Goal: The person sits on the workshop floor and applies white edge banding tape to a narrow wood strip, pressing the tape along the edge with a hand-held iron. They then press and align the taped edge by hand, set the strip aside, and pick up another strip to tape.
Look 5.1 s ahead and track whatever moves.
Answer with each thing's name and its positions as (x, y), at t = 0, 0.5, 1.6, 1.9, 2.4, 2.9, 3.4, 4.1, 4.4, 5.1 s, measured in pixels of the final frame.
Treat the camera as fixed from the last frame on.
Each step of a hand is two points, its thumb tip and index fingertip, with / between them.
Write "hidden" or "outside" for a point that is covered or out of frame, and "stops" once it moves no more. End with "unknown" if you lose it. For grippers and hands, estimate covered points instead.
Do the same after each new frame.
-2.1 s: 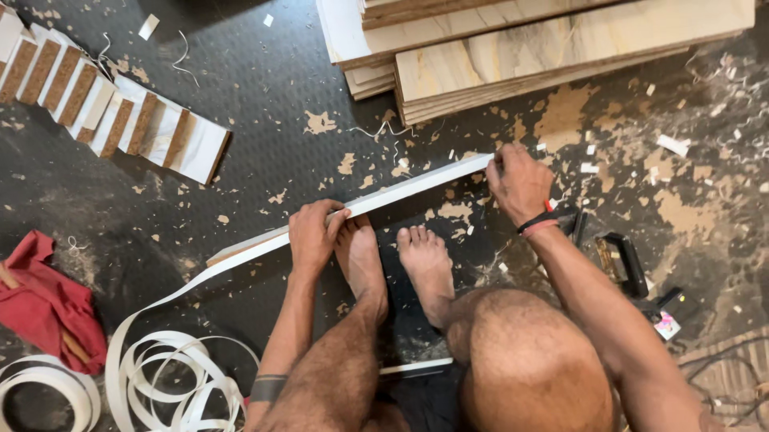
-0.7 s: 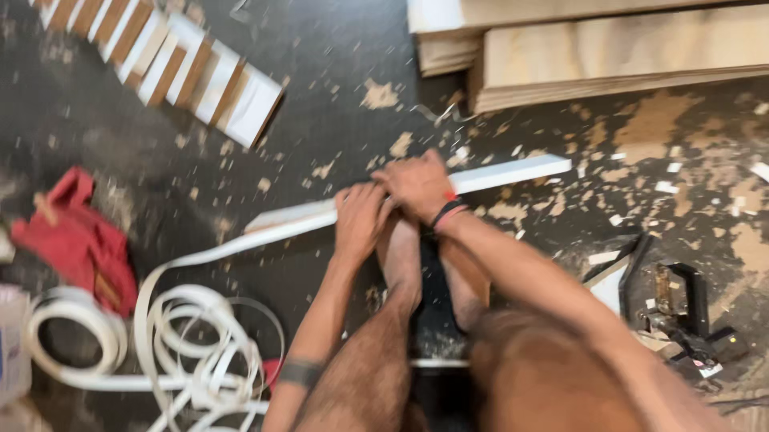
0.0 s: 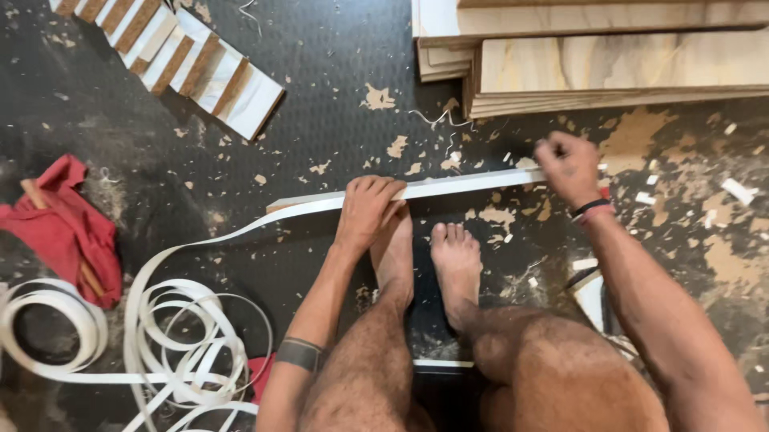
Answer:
marble-patterned wood strip: (421, 187) (448, 185) (453, 186) (501, 181) (506, 181) (527, 179) (527, 181) (519, 185) (507, 187) (510, 189)
white edge banding tape: (186, 330) (189, 332) (180, 328) (195, 331) (188, 339) (185, 342) (185, 344) (184, 346) (175, 352) (171, 354)
old iron with black handle: (649, 297) (649, 297) (645, 297) (630, 266) (582, 176) (470, 185) (612, 173) (425, 193) (402, 197) (397, 199)
left hand: (401, 205)/(403, 185) (424, 199)/(425, 182) (384, 201)/(381, 187) (427, 199)/(426, 186) (431, 197)/(429, 183) (410, 202)/(409, 189) (397, 205)/(398, 192) (376, 209)/(375, 197) (365, 208)/(361, 199) (370, 198)/(363, 197)
right hand: (535, 138)/(548, 156) (459, 194)/(454, 176) (657, 278)/(656, 278) (663, 241)/(650, 237) (599, 146)/(602, 154) (470, 165)/(483, 167) (644, 138)/(636, 141) (426, 173)/(440, 173) (399, 176)/(413, 176) (395, 175)/(410, 178)

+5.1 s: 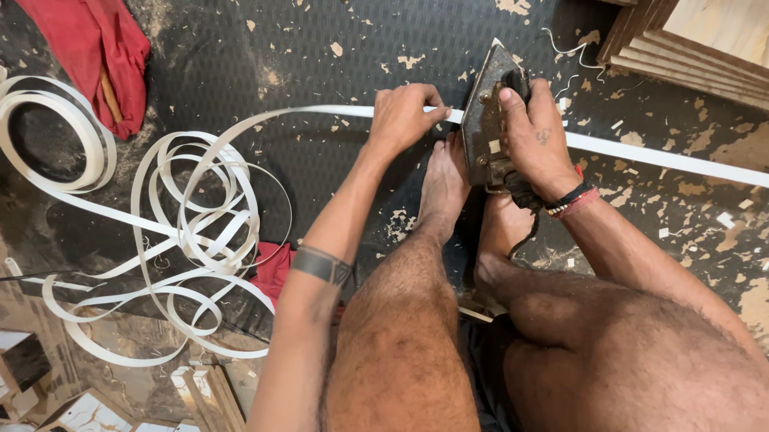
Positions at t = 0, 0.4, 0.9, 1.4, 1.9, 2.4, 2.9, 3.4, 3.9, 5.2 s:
marble-patterned wood strip: (625, 151) (625, 151) (625, 151) (635, 153) (629, 150) (639, 151) (656, 156) (677, 157) (661, 157) (667, 151)
white edge banding tape: (198, 204) (194, 207) (212, 198) stops
old iron with black handle: (496, 120) (498, 121) (498, 121) (565, 130) (688, 159) (692, 159) (592, 139) (615, 142) outside (714, 298)
left hand: (449, 112)/(438, 110) (446, 121)/(444, 114) (411, 116)/(419, 107) (460, 134)/(468, 110) (493, 131)/(493, 124) (507, 112)/(516, 86) (460, 131)/(464, 112) (459, 124)/(461, 110) (452, 120)/(457, 108) (455, 120)/(448, 75)
right hand: (504, 92)/(514, 103) (504, 91)/(515, 102) (499, 91)/(508, 100) (559, 111)/(566, 115) (699, 138)/(700, 141) (698, 137)/(699, 142) (583, 121)/(587, 123) (592, 133)/(595, 119) outside (457, 120)/(480, 68)

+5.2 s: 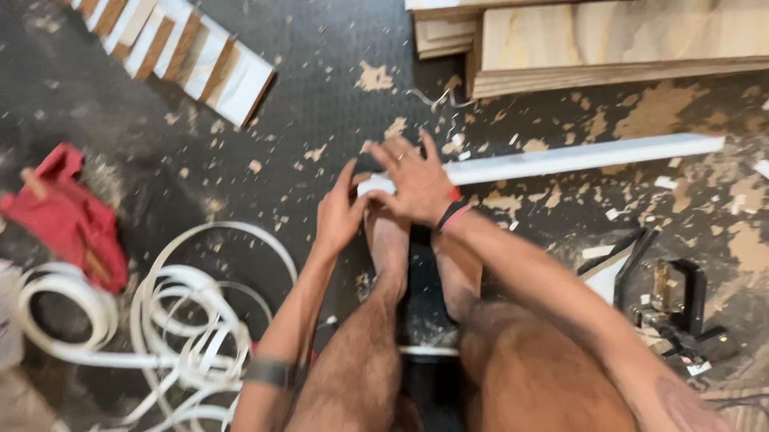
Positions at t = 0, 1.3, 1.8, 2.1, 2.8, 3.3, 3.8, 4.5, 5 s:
marble-patterned wood strip: (541, 162) (556, 159) (529, 164) (507, 166) (511, 164) (508, 165) (513, 166) (500, 178) (475, 171)
left hand: (371, 188)/(353, 154) (401, 150)/(392, 122) (403, 151)/(384, 139) (469, 179)/(450, 140) (360, 193)/(361, 166) (357, 193)/(365, 167) (377, 205)/(369, 161) (352, 183)/(346, 175) (326, 175)/(315, 163)
right hand: (369, 190)/(370, 143) (405, 154)/(412, 153) (542, 116)/(557, 140) (456, 133)/(473, 156) (403, 161)/(397, 157) (576, 111)/(583, 130) (499, 156)/(511, 141) (498, 188)/(511, 169) (490, 231)/(495, 234)

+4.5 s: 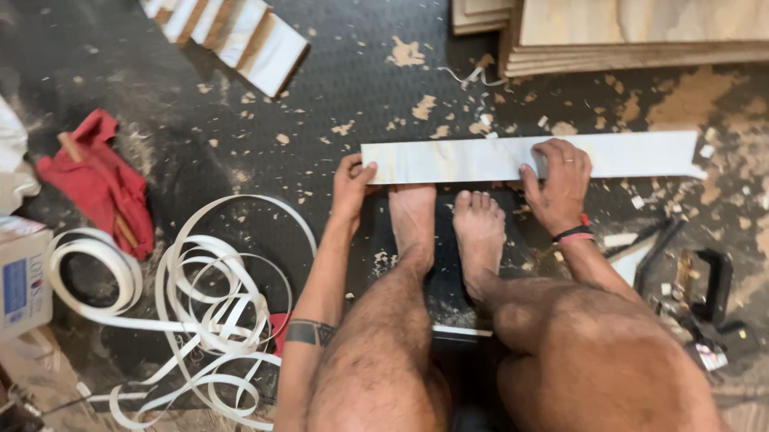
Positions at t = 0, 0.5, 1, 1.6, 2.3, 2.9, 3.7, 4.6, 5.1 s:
marble-patterned wood strip: (526, 158) (501, 152) (355, 113) (393, 137) (393, 157) (422, 161) (420, 161) (409, 165) (408, 166)
flat dark metal blade: hidden hidden hidden hidden hidden hidden (553, 204) (587, 152) (631, 143)
left hand: (377, 158)/(371, 151) (352, 149)/(342, 137) (359, 145)/(334, 63) (414, 162)/(430, 103) (372, 182)/(379, 133) (362, 184)/(362, 133) (309, 157)/(277, 128) (307, 159)/(260, 136) (307, 160)/(258, 135)
right hand: (523, 169)/(538, 150) (512, 213)/(517, 216) (549, 201)/(554, 201) (501, 283)/(517, 263) (520, 326)/(537, 316) (498, 287)/(522, 270) (553, 214)/(568, 205) (591, 144)/(584, 124) (579, 133)/(575, 131)

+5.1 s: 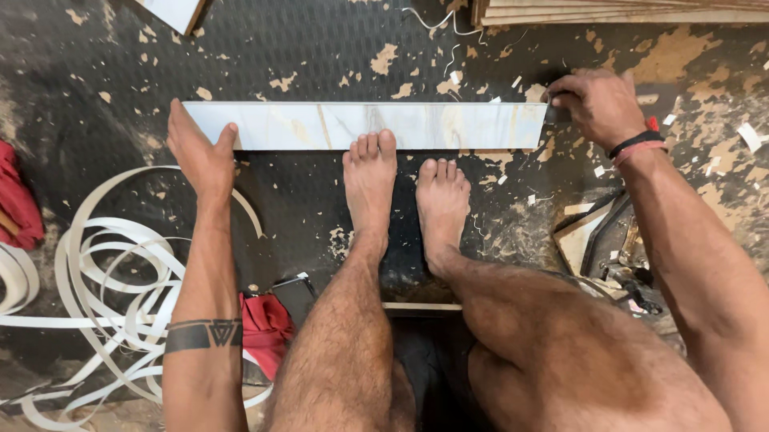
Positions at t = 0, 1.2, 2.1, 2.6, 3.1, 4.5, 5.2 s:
marble-patterned wood strip: (363, 126) (368, 130) (410, 130) (428, 128) (436, 121) (413, 104) (249, 150)
flat dark metal blade: (601, 106) (600, 114) (651, 113) (348, 113) (279, 115) (469, 217) hidden
left hand: (238, 117)/(167, 83) (228, 124)/(178, 89) (282, 127)/(235, 83) (280, 131)/(235, 84) (293, 133)/(245, 93) (315, 120)/(347, 64) (278, 291)/(229, 272)
right hand: (550, 93)/(545, 90) (552, 107)/(554, 99) (587, 115)/(580, 116) (347, 95)/(347, 98) (322, 96)/(326, 96) (469, 171)/(470, 166) (462, 161)/(468, 159)

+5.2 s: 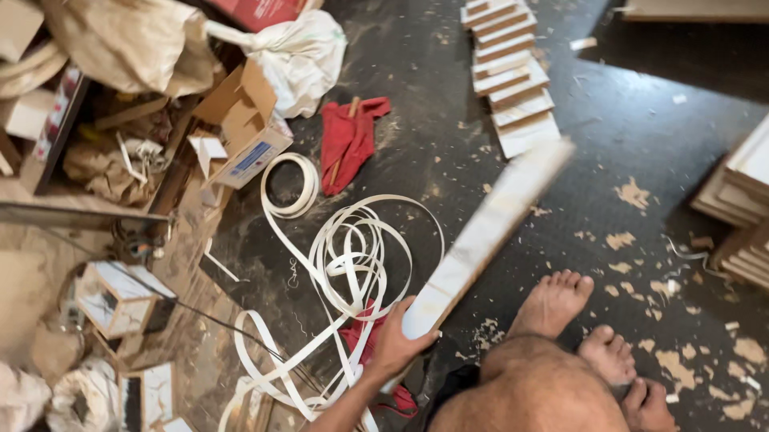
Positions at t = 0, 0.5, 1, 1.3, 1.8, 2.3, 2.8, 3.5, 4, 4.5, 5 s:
marble-patterned wood strip: (487, 238) (436, 196) (350, 68) (317, 111) (317, 111) (317, 111) (317, 111) (317, 111) hidden hidden hidden
marble-patterned wood strip: outside outside outside outside outside outside (761, 355) (698, 327) (683, 329) (649, 315) (611, 288)
white edge banding tape: (348, 258) (348, 258) (348, 258) (348, 258) (369, 250) (394, 256) (392, 253) (395, 258) (473, 277) (445, 273) (492, 300)
left hand: (436, 328)/(415, 292) (452, 241)/(428, 237) (341, 126)/(304, 100) (404, 191)/(405, 184) (483, 245)/(498, 235) (591, 311)/(601, 294) (597, 320)/(602, 303) (606, 318)/(614, 302) (519, 242)/(522, 231) (495, 236)/(503, 224) (570, 272)/(588, 257)
right hand: (639, 362)/(642, 367) (646, 367)/(652, 371) (651, 376)/(660, 377) (643, 379)/(654, 379) (753, 389)/outside outside (684, 313)/(670, 292) (650, 341)/(657, 322) outside outside (768, 391)/outside

